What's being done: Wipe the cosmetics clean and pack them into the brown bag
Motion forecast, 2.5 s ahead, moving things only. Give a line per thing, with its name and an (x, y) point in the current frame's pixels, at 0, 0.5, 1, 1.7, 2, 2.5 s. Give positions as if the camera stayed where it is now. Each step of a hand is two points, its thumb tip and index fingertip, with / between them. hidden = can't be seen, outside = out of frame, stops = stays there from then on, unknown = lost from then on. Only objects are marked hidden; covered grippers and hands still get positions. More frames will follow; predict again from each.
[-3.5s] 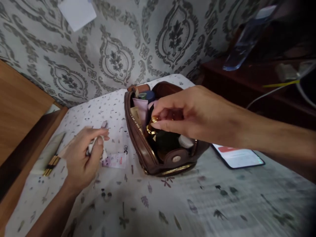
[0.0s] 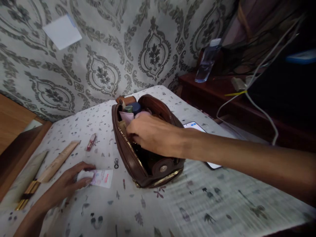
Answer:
pink and white cream tube: (100, 178) (94, 179) stops
small red lip gloss: (91, 142) (91, 142) (99, 155) (112, 177) (114, 182) (138, 184)
white wiping cloth: (84, 176) (77, 150) (76, 162) (74, 193) (70, 232) (117, 229)
left hand: (90, 177)/(95, 168) (84, 148)/(86, 146) (90, 140)/(92, 136) (81, 162)/(87, 161) (72, 191)/(97, 174) (123, 213)/(137, 207)

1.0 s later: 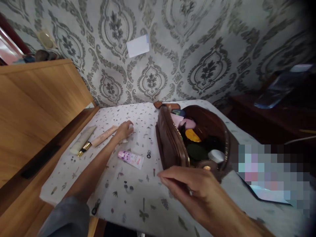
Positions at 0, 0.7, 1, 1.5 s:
small red lip gloss: (134, 143) (142, 164) (143, 168) (165, 178)
white wiping cloth: (127, 140) (133, 157) (145, 173) (176, 187)
left hand: (132, 128)/(134, 126) (143, 138)/(143, 141) (154, 150)/(157, 150) (186, 177)/(185, 185)

